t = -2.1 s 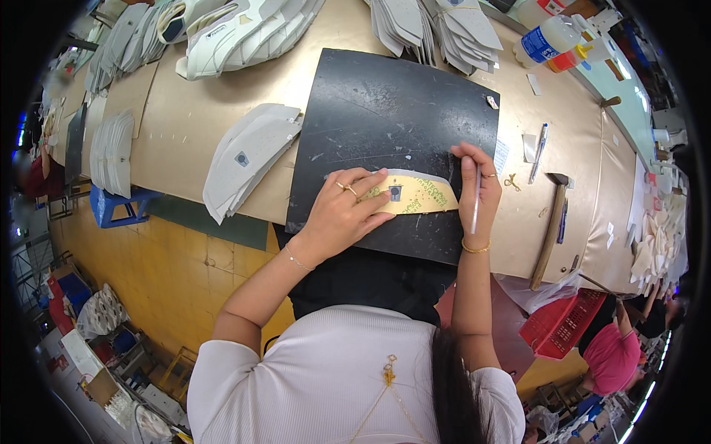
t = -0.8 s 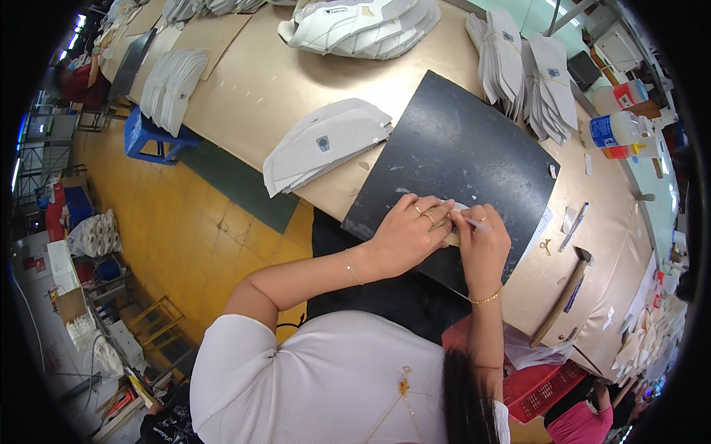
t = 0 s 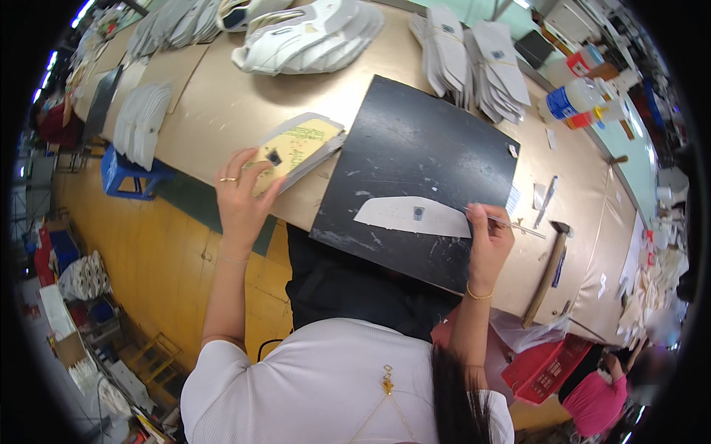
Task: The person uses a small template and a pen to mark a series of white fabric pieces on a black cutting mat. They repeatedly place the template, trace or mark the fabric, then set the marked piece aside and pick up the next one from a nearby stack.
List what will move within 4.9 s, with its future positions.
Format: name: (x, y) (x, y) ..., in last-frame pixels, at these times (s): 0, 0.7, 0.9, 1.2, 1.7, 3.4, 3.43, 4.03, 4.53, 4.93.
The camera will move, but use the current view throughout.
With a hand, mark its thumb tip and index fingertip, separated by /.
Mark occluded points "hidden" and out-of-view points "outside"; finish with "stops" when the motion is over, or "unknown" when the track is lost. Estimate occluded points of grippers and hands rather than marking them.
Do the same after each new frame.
yellow card template: (287, 152) (425, 217) (426, 217) (425, 216) (421, 216) (291, 142) (282, 142) (424, 224) stops
thin silver marking pen: (509, 224) (506, 239) (505, 237) (501, 235) (459, 209) (508, 270) (511, 269) (510, 249) (545, 225) (544, 222)
single pale grey fabric piece: (413, 215) hidden hidden hidden hidden (304, 150) (295, 150) (294, 155) hidden hidden
stack of pale grey fabric pieces with logo: (311, 155) (311, 155) (311, 155) (311, 155) (311, 155) (311, 155) (311, 155) (311, 155) (280, 162) (281, 185)
left hand: (281, 180)/(269, 165) (404, 236)/(407, 216) (404, 236)/(406, 215) (406, 236)/(407, 216) (405, 233)/(409, 215) (275, 166)/(262, 149) (261, 164)/(248, 147) (369, 199)/(368, 154) (310, 155)/(285, 128) (320, 179)/(296, 144)
right hand: (475, 207)/(474, 207) (473, 215)/(471, 215) (471, 215)/(470, 215) (466, 214)/(466, 214) (429, 201)/(429, 201) (520, 241)/(528, 234) (524, 246)/(533, 240) (515, 231)/(522, 224) (536, 215)/(540, 211) (525, 167)/(526, 162)

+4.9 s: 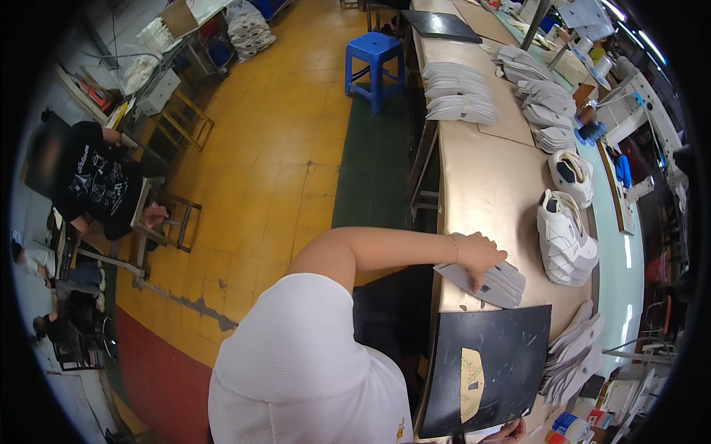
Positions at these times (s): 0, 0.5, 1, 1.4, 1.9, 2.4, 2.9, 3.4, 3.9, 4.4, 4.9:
thin silver marking pen: outside outside outside (480, 440) (466, 427) (456, 434) (470, 415) (471, 403) (454, 418) (463, 422) hidden
stack of pale grey fabric pieces with logo: (484, 281) (479, 272) (469, 283) (492, 242) (490, 225) (481, 237) (486, 240) (506, 245) (492, 367) (481, 374) (492, 325)
yellow rubber band: hidden hidden hidden hidden hidden (480, 423) hidden hidden hidden hidden (499, 396)
left hand: (469, 293)/(488, 262) (477, 284)/(490, 255) (465, 299)/(482, 267) (466, 239)/(494, 213) (460, 233)/(486, 196) (466, 246)/(485, 212) (474, 243)/(494, 211) (491, 254)/(490, 233) (489, 369)/(494, 366) (485, 373)/(492, 365) (494, 307)/(487, 329)
right hand: (517, 422)/(518, 421) (507, 419)/(509, 421) (494, 418)/(496, 416) (489, 420)/(495, 419) (485, 422)/(487, 423) (479, 422)/(484, 423) (484, 403)/(489, 403) (486, 392)/(490, 393) (482, 388)/(485, 388) (482, 394)/(482, 393) (492, 416)/(497, 412)

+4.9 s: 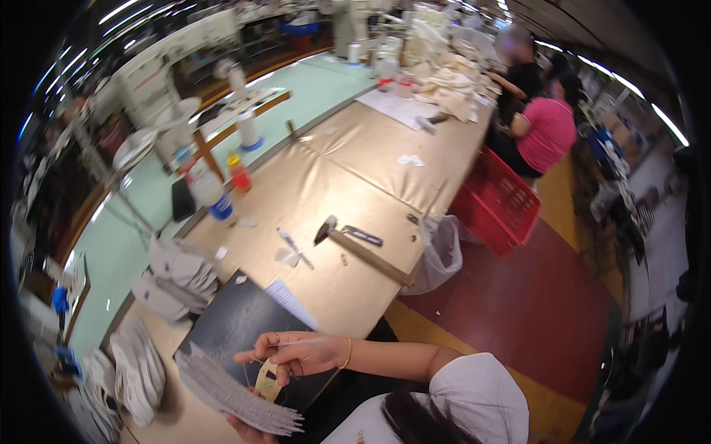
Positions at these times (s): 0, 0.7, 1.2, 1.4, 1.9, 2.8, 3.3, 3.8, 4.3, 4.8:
thin silver marking pen: hidden hidden (351, 372) (406, 311) (294, 375) (304, 392) (274, 423) (230, 416) hidden hidden
stack of pale grey fabric pieces with logo: (231, 396) (287, 396) (228, 387) (215, 388) (254, 392) (222, 406) outside outside outside outside
yellow rubber band: (253, 372) (266, 379) (275, 384) (296, 372) hidden hidden outside outside outside outside
left hand: (221, 417)/(237, 390) (292, 406)/(268, 378) (238, 412)/(232, 401) (232, 408)/(227, 393) (232, 410)/(253, 380) (231, 433)/(210, 405) outside outside outside outside
right hand: (270, 356)/(264, 354) (299, 413)/(247, 359) (314, 380)/(318, 377) (366, 324)/(340, 326) (286, 404)/(248, 343) (280, 416)/(271, 403) (262, 431)/(242, 432) (219, 412)/(200, 426) (214, 411)/(197, 426) (229, 423)/(209, 436)

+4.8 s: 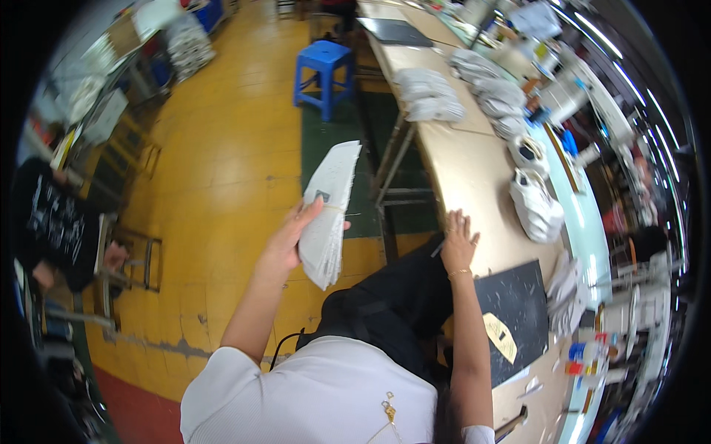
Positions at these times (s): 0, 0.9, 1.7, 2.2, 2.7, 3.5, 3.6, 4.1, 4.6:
thin silver marking pen: hidden (460, 284) (455, 286) (458, 290) (461, 299) (463, 303) (464, 302) (457, 297) (457, 303)
left hand: (319, 197)/(331, 197) (428, 126)/(424, 110) (415, 114)/(422, 94) unknown
right hand: (451, 240)/(452, 211) (464, 274)/(477, 273) (461, 279)/(472, 275) (464, 282)/(474, 280) (468, 279)/(478, 276) (470, 294)/(480, 287) (470, 294)/(480, 287) (467, 287)/(476, 280) (461, 302)/(477, 292)

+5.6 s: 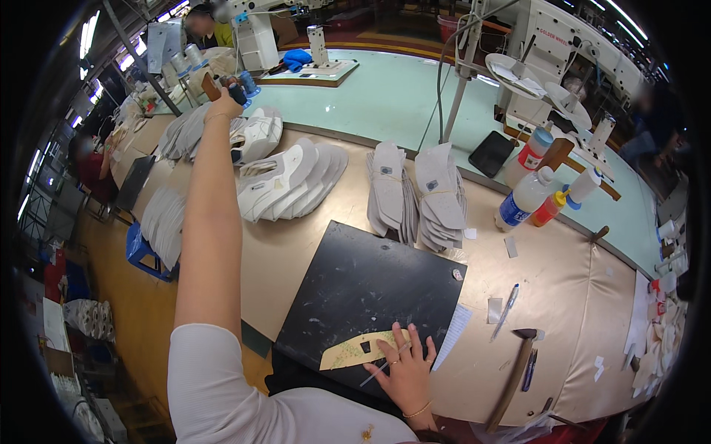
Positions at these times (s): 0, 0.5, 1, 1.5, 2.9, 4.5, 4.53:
yellow card template: (360, 350) (360, 349) (357, 352) (360, 350) (364, 349) (441, 294) (441, 294)
thin silver marking pen: (377, 372) (375, 374) (375, 375) (378, 372) (383, 371) (422, 341) (422, 340)
left hand: (236, 111)/(222, 87) (233, 117)/(220, 97) (229, 120)/(214, 98) (229, 119)/(216, 100) (327, 212)/(339, 171) (401, 166)/(386, 170) (402, 167)/(391, 174)
right hand: (366, 366)/(380, 344) (365, 368)/(378, 348) (366, 368)/(378, 348) (368, 365)/(380, 341) (375, 363)/(386, 343) (415, 330)/(427, 316) (416, 331)/(428, 318)

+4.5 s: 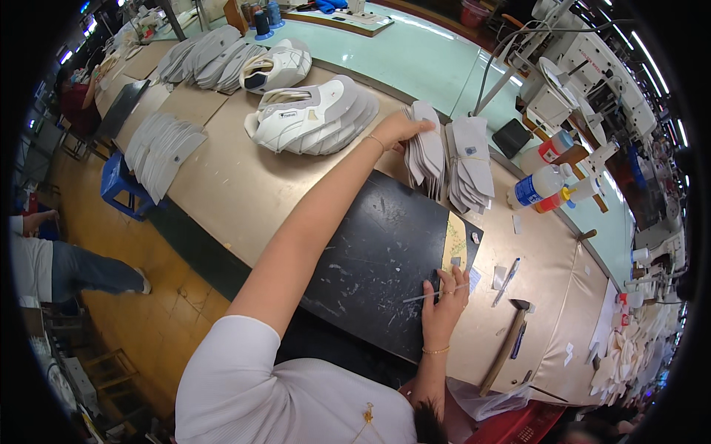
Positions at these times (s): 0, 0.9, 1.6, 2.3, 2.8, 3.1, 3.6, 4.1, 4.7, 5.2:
yellow card template: (454, 251) (453, 256) (453, 256) (453, 256) (453, 256) (457, 256) (468, 253) (431, 231) (454, 237) (433, 238)
thin silver marking pen: (431, 294) (401, 318) (394, 321) (420, 348) (499, 315) (455, 286) (456, 294) (437, 284) (453, 298) (441, 298)
bundle of plain pale grey fabric pieces: (424, 144) (389, 275) (382, 274) (372, 239) (341, 247) (378, 246) (395, 263) (383, 271) (386, 282) (387, 273)
yellow rubber band: hidden (389, 277) (381, 274) (399, 315) (481, 292) (511, 281) stops
left hand: (437, 124)/(417, 128) (395, 263)/(399, 250) (385, 257)/(390, 250) (345, 207)/(370, 207) (320, 218)/(361, 224) (369, 264)/(373, 211) (386, 281)/(406, 244) (355, 291)/(368, 246) (360, 295)/(380, 269) (374, 288)/(382, 253)
right hand: (426, 285)/(439, 272) (400, 292)/(406, 278) (394, 292)/(400, 279) (394, 325)/(397, 321) (496, 309)/(500, 297) (441, 275)/(468, 262) (465, 274)/(471, 266) (434, 257)/(434, 245) (460, 270)/(463, 256) (444, 267)/(438, 255)

